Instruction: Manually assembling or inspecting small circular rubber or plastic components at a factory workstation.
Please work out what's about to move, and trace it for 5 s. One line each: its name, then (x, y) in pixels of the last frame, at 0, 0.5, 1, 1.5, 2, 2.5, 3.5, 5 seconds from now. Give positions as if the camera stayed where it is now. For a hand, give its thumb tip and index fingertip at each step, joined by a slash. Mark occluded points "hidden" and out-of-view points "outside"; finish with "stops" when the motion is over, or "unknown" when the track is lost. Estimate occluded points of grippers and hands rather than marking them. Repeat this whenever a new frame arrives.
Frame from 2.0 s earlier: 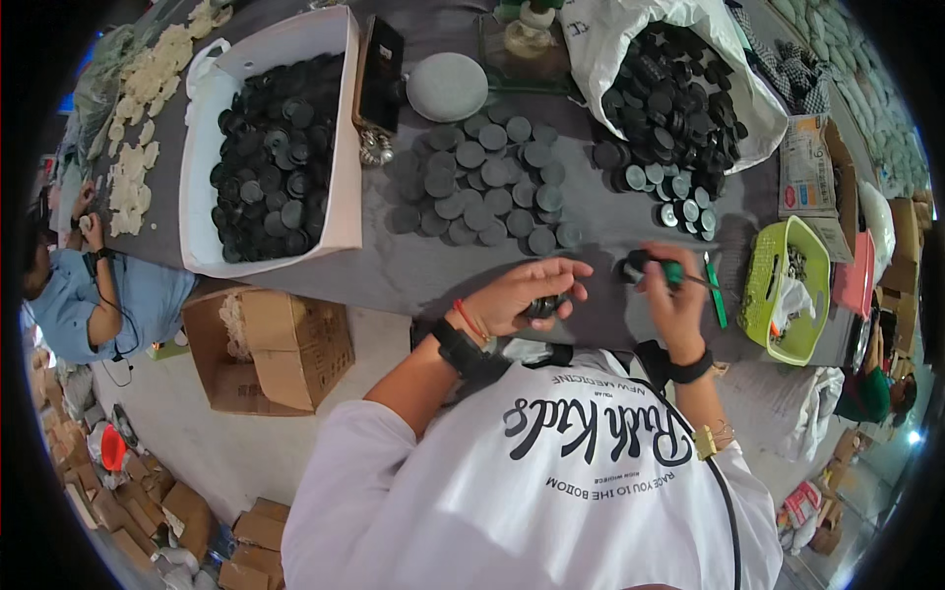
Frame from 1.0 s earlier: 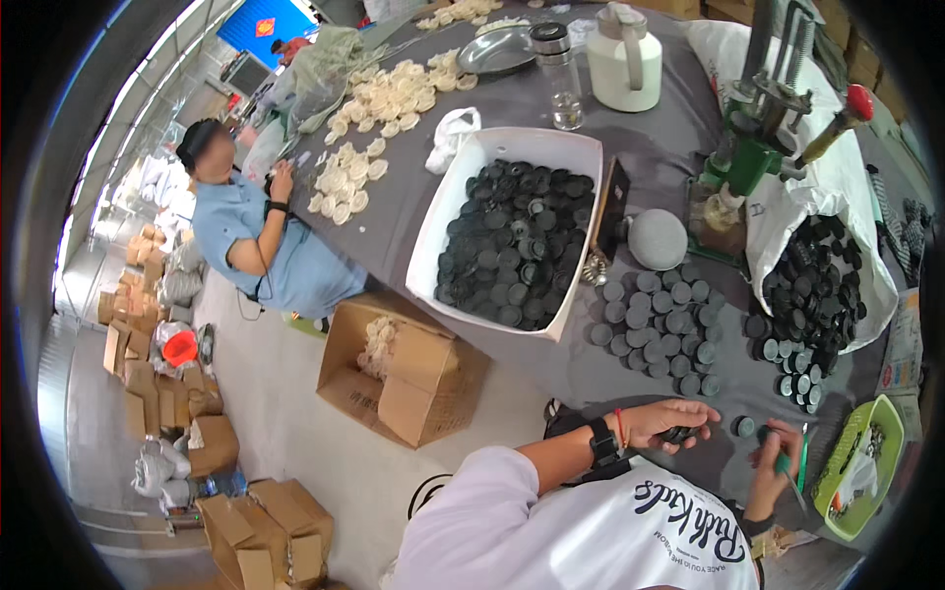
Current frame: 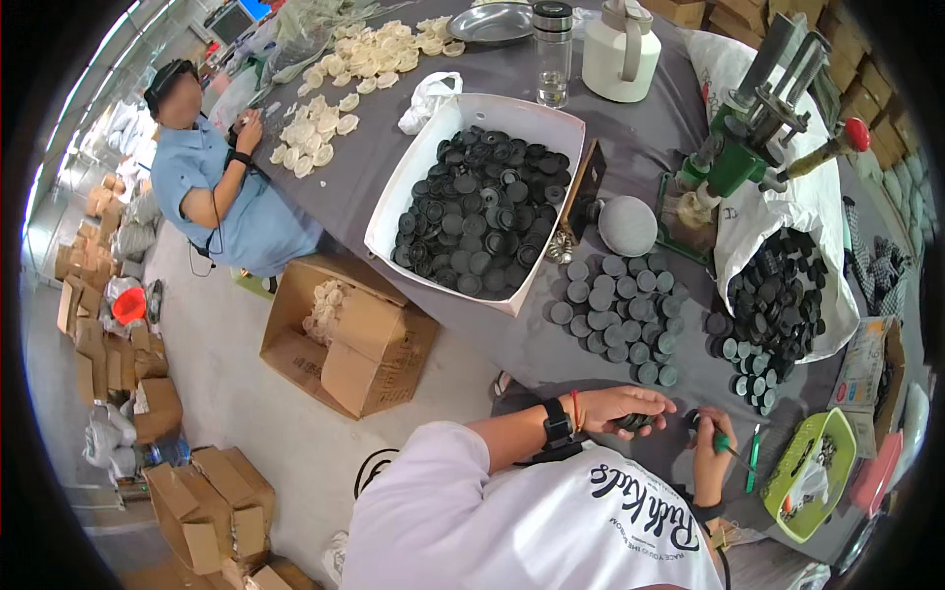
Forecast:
green-handled screwdriver: (723, 444) (731, 436) (716, 423) (721, 415) (728, 430) (733, 454) (732, 420) (740, 412)
black round disc: (632, 422) (630, 420) (615, 408) (648, 408) (678, 407) (690, 402) (637, 407) (666, 433)
left hand: (661, 405)/(672, 412) (656, 406)/(668, 412) (644, 398)/(645, 398) (629, 387)/(630, 386) (674, 423)/(689, 399) (702, 407)/(702, 396) (656, 414)/(656, 404) (679, 462)/(687, 439)
right hand: (711, 420)/(705, 417) (719, 412)/(707, 412) (718, 408)/(712, 403) (722, 407)/(711, 403) (737, 421)/(726, 411) (731, 435)/(727, 438) (716, 413)/(717, 442) (690, 465)/(714, 429)

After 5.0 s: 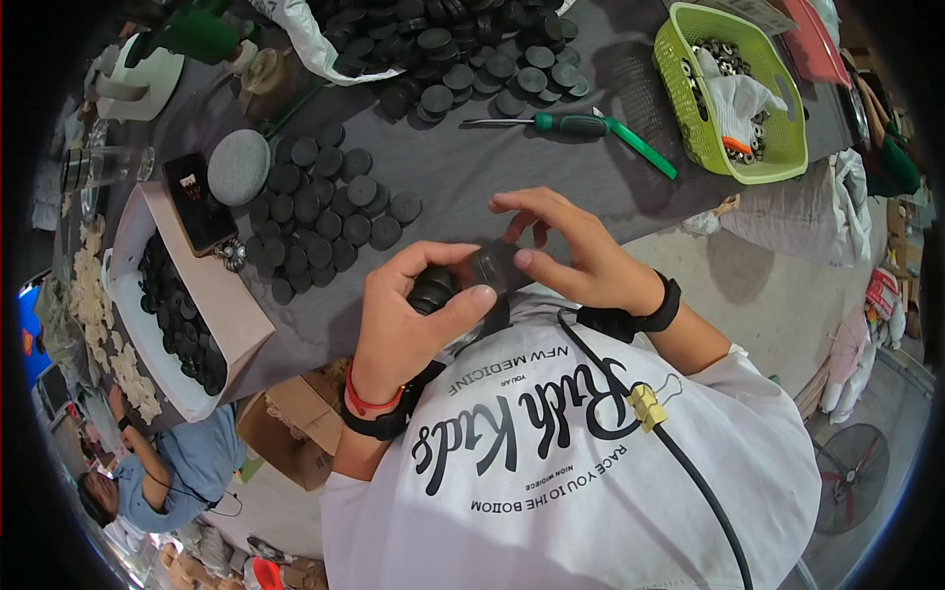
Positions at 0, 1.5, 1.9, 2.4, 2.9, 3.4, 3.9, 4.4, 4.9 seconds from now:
black round disc: (431, 291) (438, 271) (439, 268) (428, 283) (475, 251) (474, 221) (482, 223) (477, 271) (484, 286)
black round disc: (495, 268) (487, 255) (484, 251) (483, 284) (520, 221) (620, 136) hidden hidden hidden
left hand: (488, 297)/(476, 255) (481, 269)/(472, 237) (479, 264)/(474, 238) (459, 284)/(476, 237) (515, 237)/(509, 207) (473, 236)/(470, 214) (465, 239)/(456, 206) (477, 291)/(482, 250) (484, 304)/(491, 262)
right hand: (528, 263)/(502, 202) (517, 256)/(496, 220) (510, 269)/(492, 218) (499, 301)/(471, 245) (514, 178)/(472, 195) (621, 95)/(599, 103) (513, 238)/(488, 181) (556, 224)/(539, 166) (643, 183)/(649, 163)

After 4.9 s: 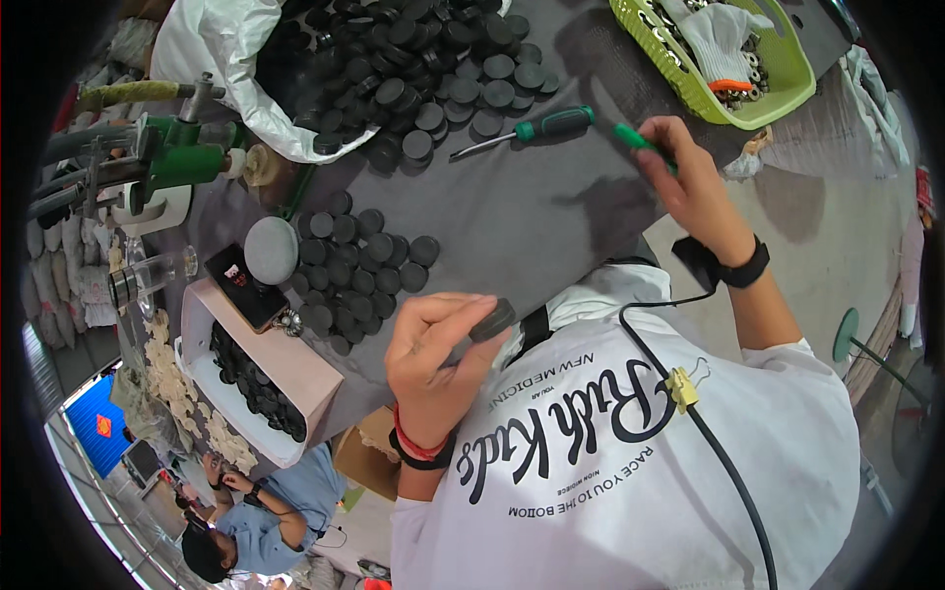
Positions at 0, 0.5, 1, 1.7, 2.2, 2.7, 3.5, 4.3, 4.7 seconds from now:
green utility knife: (635, 140) (536, 294) (539, 288) (531, 291) (523, 311) (523, 314) (514, 303) (515, 306) (526, 282)
black round disc: (492, 320) (488, 332) (496, 326) (493, 330) (492, 337) (495, 344) (473, 334) (472, 341) (446, 348)
left hand: (500, 334)/(488, 300) (500, 341)/(488, 304) (506, 342)/(491, 306) (504, 344)/(488, 311) (503, 351)/(486, 315) (508, 360)/(489, 322) (495, 348)/(468, 310) (490, 357)/(465, 317) (475, 365)/(438, 328)
right hand: (643, 163)/(642, 139) (566, 301)/(533, 278) (573, 294)/(541, 268) (587, 285)/(554, 261) (570, 295)/(529, 277) (571, 294)/(535, 275) (541, 296)/(516, 271) (570, 295)/(557, 270) (562, 290)/(556, 268)

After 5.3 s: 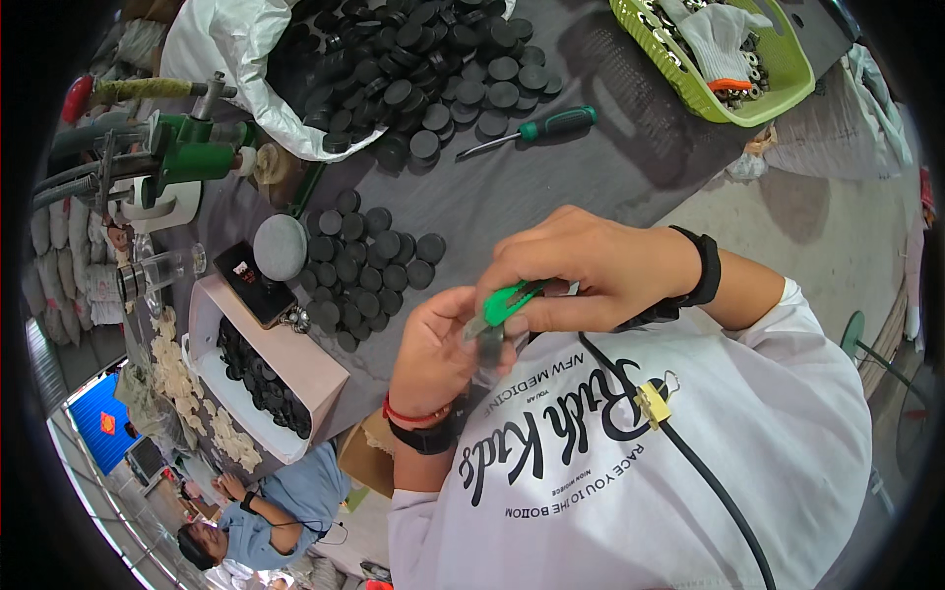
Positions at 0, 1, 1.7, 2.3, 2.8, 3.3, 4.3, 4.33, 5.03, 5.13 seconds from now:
green utility knife: (506, 301) (647, 194) (509, 301) (505, 295) (503, 278) (501, 289) (541, 175) stops
black round disc: (487, 342) (432, 366) (461, 320) (458, 320) (452, 314) (443, 315) (485, 315) (487, 312) (488, 293) (481, 272)
left hand: (473, 337)/(495, 293) (460, 361)/(426, 330) (472, 337)/(437, 302) (464, 341)/(433, 300) (457, 333)/(431, 297) (449, 329)/(421, 301) (488, 323)/(457, 298) (491, 324)/(462, 299) (491, 306)/(467, 280) (487, 294)/(452, 261)
right hand: (524, 328)/(490, 299) (565, 267)/(544, 248) (561, 288)/(516, 267) (553, 282)/(510, 261) (559, 272)/(523, 246) (573, 282)/(527, 242) (527, 303)/(497, 273) (527, 318)/(495, 288) (514, 304)/(496, 283) (513, 284)/(502, 265)

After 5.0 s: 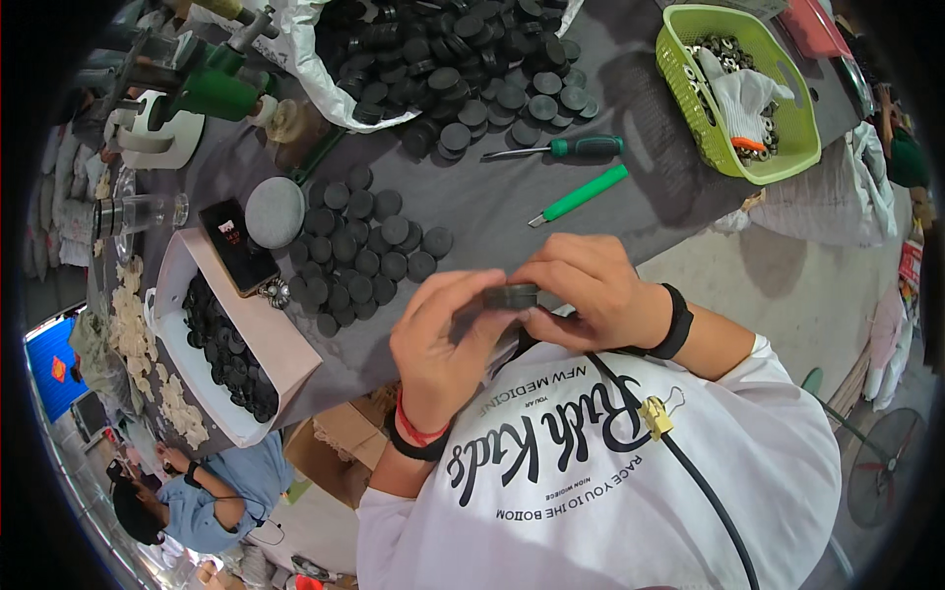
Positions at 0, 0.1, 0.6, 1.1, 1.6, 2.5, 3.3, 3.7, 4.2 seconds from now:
black round disc: (509, 296) (505, 274) (497, 276) (494, 284) (463, 289) (458, 307) (460, 329) (458, 314) (448, 325)
black round disc: hidden hidden hidden hidden hidden (525, 265) (530, 299) (516, 271) (508, 288)
left hand: (507, 310)/(491, 279) (507, 297)/(478, 258) (499, 304)/(462, 263) (498, 315)/(459, 267) (431, 295)/(468, 256) (520, 292)/(498, 250) (515, 328)/(508, 281) (514, 301)/(487, 264) (507, 314)/(475, 274)
right hand: (530, 311)/(524, 287) (530, 292)/(531, 270) (545, 302)/(539, 261) (543, 259)/(526, 225) (576, 127)/(582, 100) (540, 306)/(519, 236) (551, 307)/(522, 257) (525, 288)/(536, 264) (545, 265)/(522, 212)

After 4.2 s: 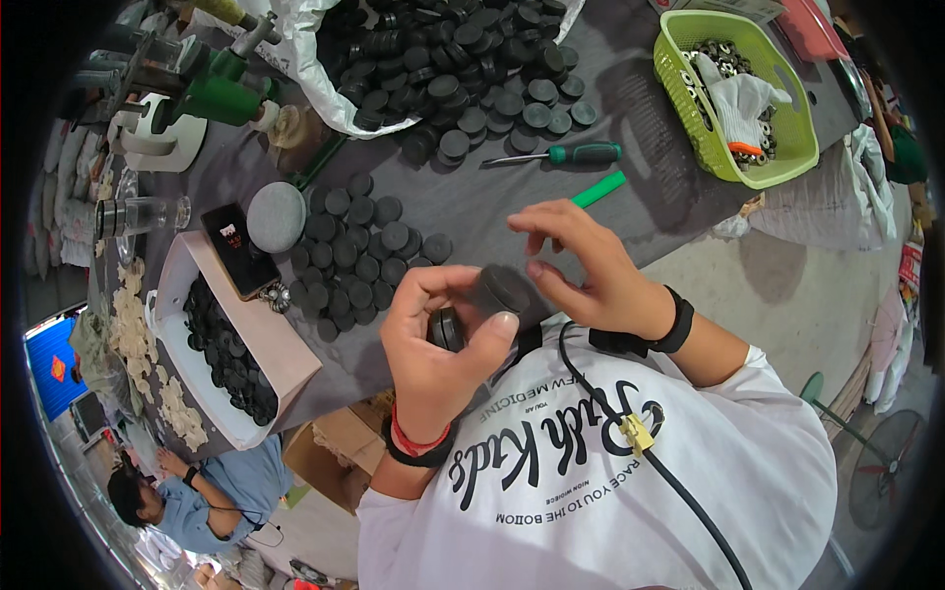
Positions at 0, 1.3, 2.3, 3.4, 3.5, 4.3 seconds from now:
black round disc: (446, 329) (413, 318) (448, 338) (443, 327) (444, 329) (369, 297)
black round disc: (505, 292) (423, 268) (424, 269) hidden hidden hidden
black round disc: (583, 112) (589, 110) (527, 294) (505, 287) (506, 286) (352, 243)
left hand: (504, 319)/(473, 279) (385, 272)/(421, 259) (518, 332)/(489, 280) (505, 315)/(471, 277) (506, 316)/(472, 276) (399, 263)/(369, 244)
right hand: (542, 271)/(520, 218) (581, 121)/(596, 105) (553, 275)/(522, 210) (553, 258)/(525, 205) (553, 259)/(525, 206) (526, 130)/(549, 115)

